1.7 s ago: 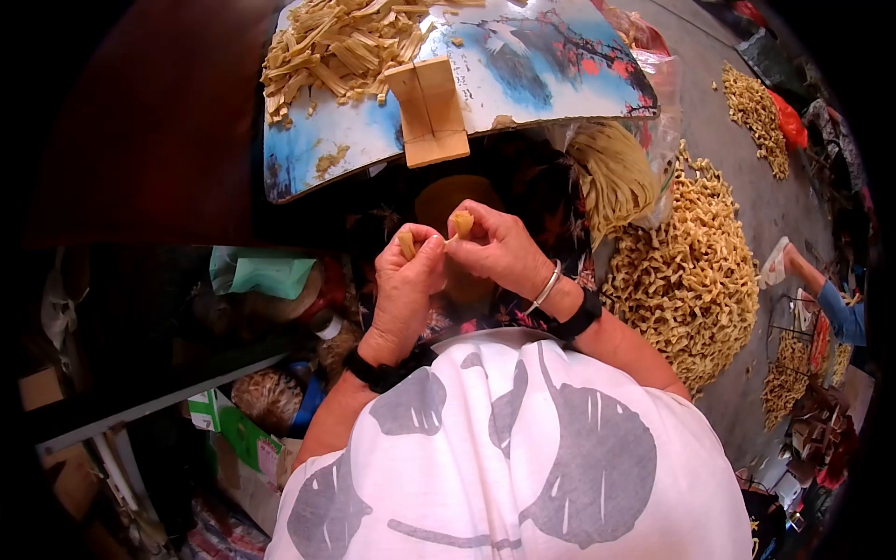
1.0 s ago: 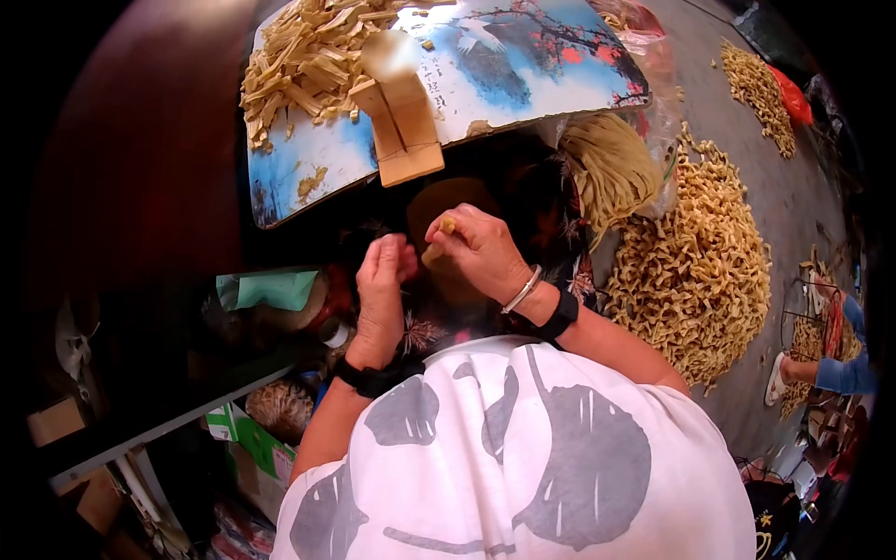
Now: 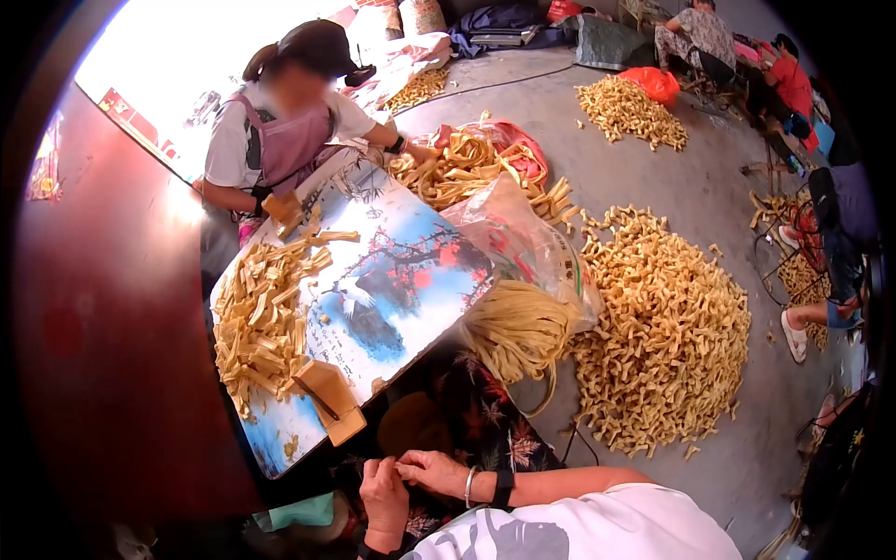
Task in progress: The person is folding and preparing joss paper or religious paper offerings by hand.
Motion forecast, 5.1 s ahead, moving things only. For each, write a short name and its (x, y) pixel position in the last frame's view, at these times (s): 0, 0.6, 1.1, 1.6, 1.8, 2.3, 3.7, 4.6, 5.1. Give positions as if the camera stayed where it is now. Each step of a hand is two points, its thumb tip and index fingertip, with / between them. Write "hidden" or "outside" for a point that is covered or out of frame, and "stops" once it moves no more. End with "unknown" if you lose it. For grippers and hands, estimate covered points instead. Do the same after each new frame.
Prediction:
pale yellow folded strip: (402, 470) (411, 458) (395, 457) (377, 472) (377, 481) (383, 482) (369, 470) (310, 397) (356, 468)
left hand: (392, 471)/(393, 457) (414, 462)/(409, 461) (392, 460)/(391, 453) (375, 475)/(373, 470) (373, 487)/(369, 481) (386, 495)/(384, 488) (365, 485)/(373, 481) (309, 406)/(316, 406) (357, 475)/(356, 466)
right hand: (398, 464)/(398, 469) (409, 455)/(408, 463) (406, 463)/(412, 461) (384, 484)/(381, 472) (378, 484)/(378, 475) (379, 471)/(382, 469) (361, 458)/(368, 460) (338, 375)/(344, 372) (351, 477)/(344, 459)

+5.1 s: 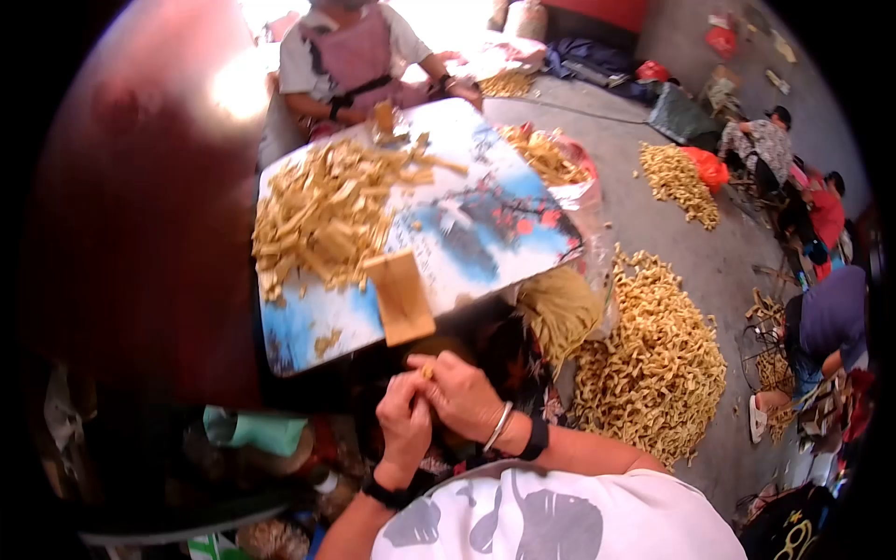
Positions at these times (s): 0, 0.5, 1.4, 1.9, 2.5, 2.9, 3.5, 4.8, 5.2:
pale yellow folded strip: (426, 374) (433, 405) (453, 404) (451, 393) (435, 403) (424, 394) (383, 384) (436, 381) (394, 280)
left hand: (422, 383)/(424, 373) (438, 415)/(443, 406) (443, 409)/(451, 393) (445, 390)/(446, 377) (433, 404)/(431, 395) (412, 395)/(422, 394) (377, 391)/(383, 381) (422, 394)/(429, 396) (377, 288)/(377, 292)
right hand: (420, 382)/(416, 360) (429, 429)/(425, 421) (450, 390)/(451, 392) (451, 388)/(443, 392) (443, 402)/(441, 402) (435, 388)/(429, 393) (399, 389)/(405, 389) (439, 370)/(438, 372) (412, 271)/(414, 268)

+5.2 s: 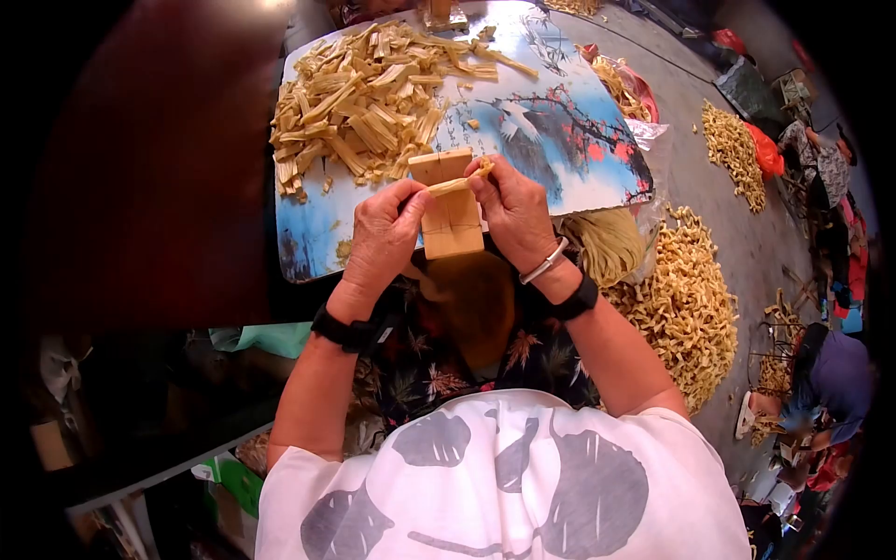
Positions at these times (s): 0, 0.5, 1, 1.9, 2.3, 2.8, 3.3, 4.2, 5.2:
pale yellow folded strip: (448, 186) (420, 185) (449, 275) (462, 334) (475, 320) (499, 335) (496, 319) (491, 310) (493, 311)
left hand: (425, 192)/(423, 197) (414, 187)/(420, 195) (449, 282)/(453, 274) (463, 325)/(468, 320) (475, 318)/(481, 316) (483, 336)/(495, 322) (496, 324)/(503, 309) (475, 308)/(477, 306) (481, 327)/(482, 328)
right hand: (473, 179)/(476, 176) (475, 191)/(476, 181) (466, 316)/(476, 290) (506, 333)/(509, 331) (476, 378)/(476, 369) (505, 309)/(498, 320) (499, 314)/(490, 315) (509, 303)/(508, 309) (494, 293)/(491, 297)

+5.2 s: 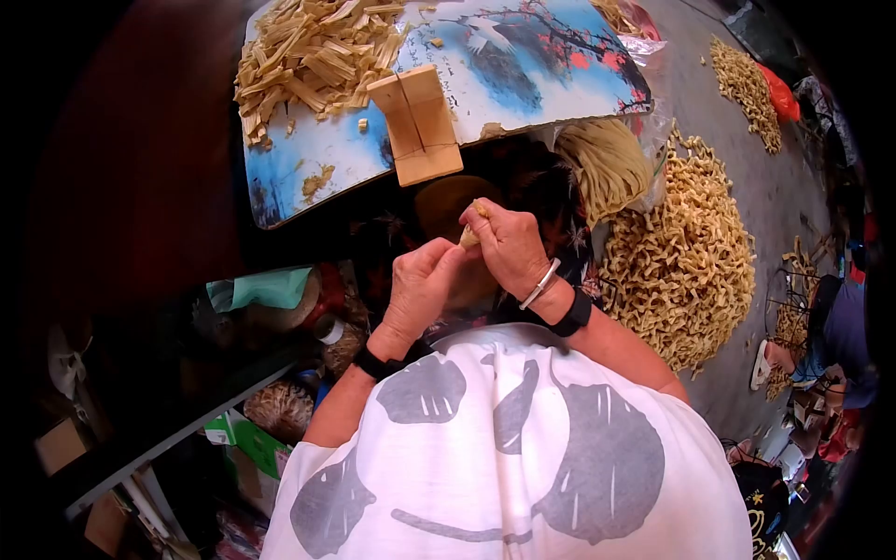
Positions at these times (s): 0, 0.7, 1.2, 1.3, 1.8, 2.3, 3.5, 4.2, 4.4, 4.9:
pale yellow folded strip: (470, 234) (454, 204) (397, 94) (390, 99) (418, 166) hidden hidden hidden hidden hidden
pale yellow folded strip: hidden hidden hidden hidden hidden hidden hidden (461, 299) (478, 284) (467, 268)
left hand: (459, 252)/(461, 253) (428, 229)/(437, 233) (391, 102)/(393, 106) (385, 103)/(391, 110) (417, 183)/(418, 170) (408, 239)/(418, 243) (478, 235)/(481, 226) (462, 257)/(477, 270) (465, 268)/(469, 264) (446, 268)/(458, 244)
right hand: (468, 212)/(468, 218) (467, 188)/(461, 189) (437, 93)/(441, 89) (443, 92)/(447, 89) (436, 200)/(449, 170) (492, 207)/(487, 209) (535, 199)/(529, 176) (469, 305)/(469, 297) (501, 276)/(497, 269) (462, 247)/(464, 250)

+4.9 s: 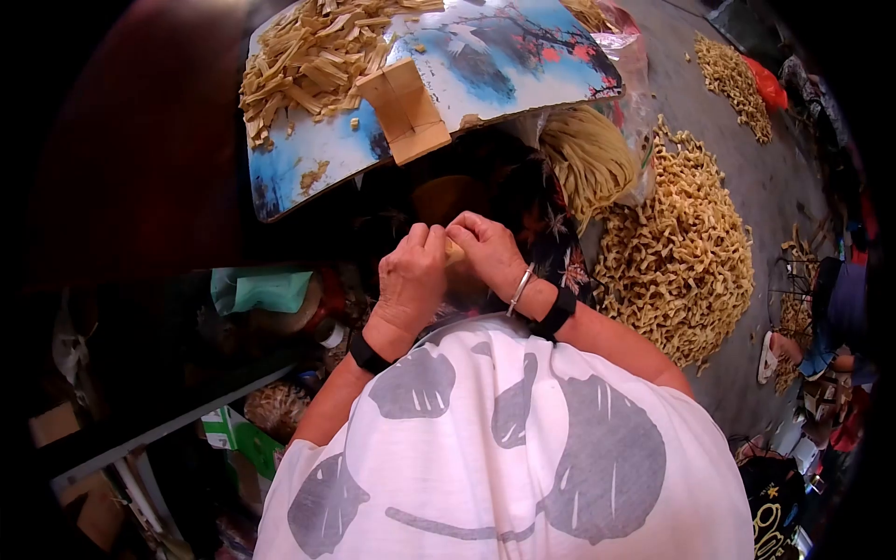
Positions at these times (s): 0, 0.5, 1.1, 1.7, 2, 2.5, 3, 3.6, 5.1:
pale yellow folded strip: (452, 249) (440, 235) (427, 210) (441, 214) (434, 201) (409, 152) (380, 90) (386, 152) (309, 99)
left hand: (432, 250)/(442, 226) (429, 235)/(428, 221) (400, 220)/(408, 208) (432, 232)/(441, 235) (420, 231)/(429, 241) (389, 176)/(395, 179) (368, 97)/(372, 105) (397, 154)/(398, 143) (321, 88)/(321, 86)
right hand: (447, 228)/(450, 233) (447, 220)/(435, 230) (453, 217)/(452, 231) (435, 198)/(434, 204) (421, 221)/(425, 213) (420, 129)/(421, 139) (423, 84)/(431, 82) (432, 162)/(444, 166) (421, 112)/(430, 111)

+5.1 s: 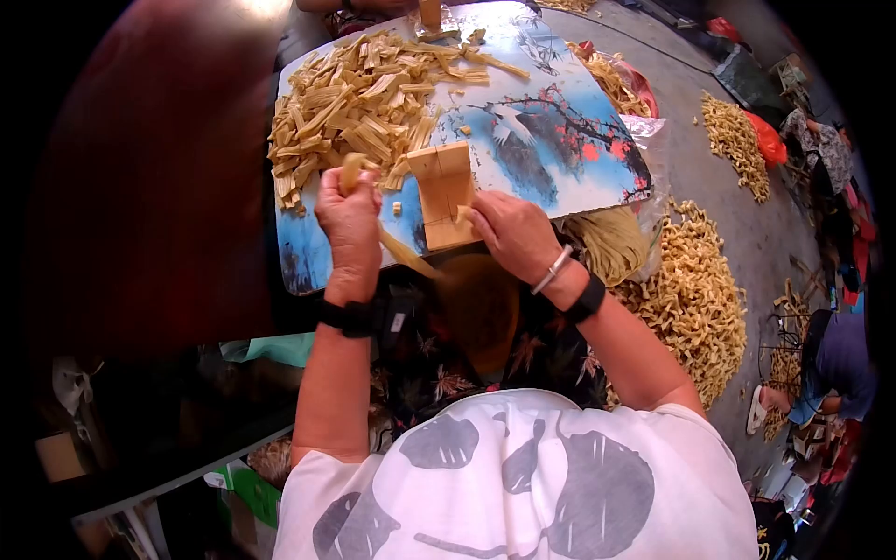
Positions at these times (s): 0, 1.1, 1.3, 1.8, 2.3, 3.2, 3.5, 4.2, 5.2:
pale yellow folded strip: (357, 179) (477, 329) (505, 337) (482, 325) (487, 318) (468, 304) (487, 320) (486, 318) (426, 169)
left hand: (370, 169)/(371, 168) (484, 325)/(489, 322) (486, 343)/(497, 331) (469, 328)/(478, 306) (475, 319)/(474, 314) (472, 320)/(477, 308) (482, 332)/(489, 327) (474, 332)/(478, 338) (416, 170)/(417, 175)
right hand: (473, 215)/(481, 213) (486, 364)/(488, 356) (505, 330)/(506, 321) (488, 325)/(485, 329) (499, 309)/(487, 316) (490, 315)/(495, 302) (491, 298)/(470, 311) (484, 316)/(488, 312) (469, 169)/(471, 162)

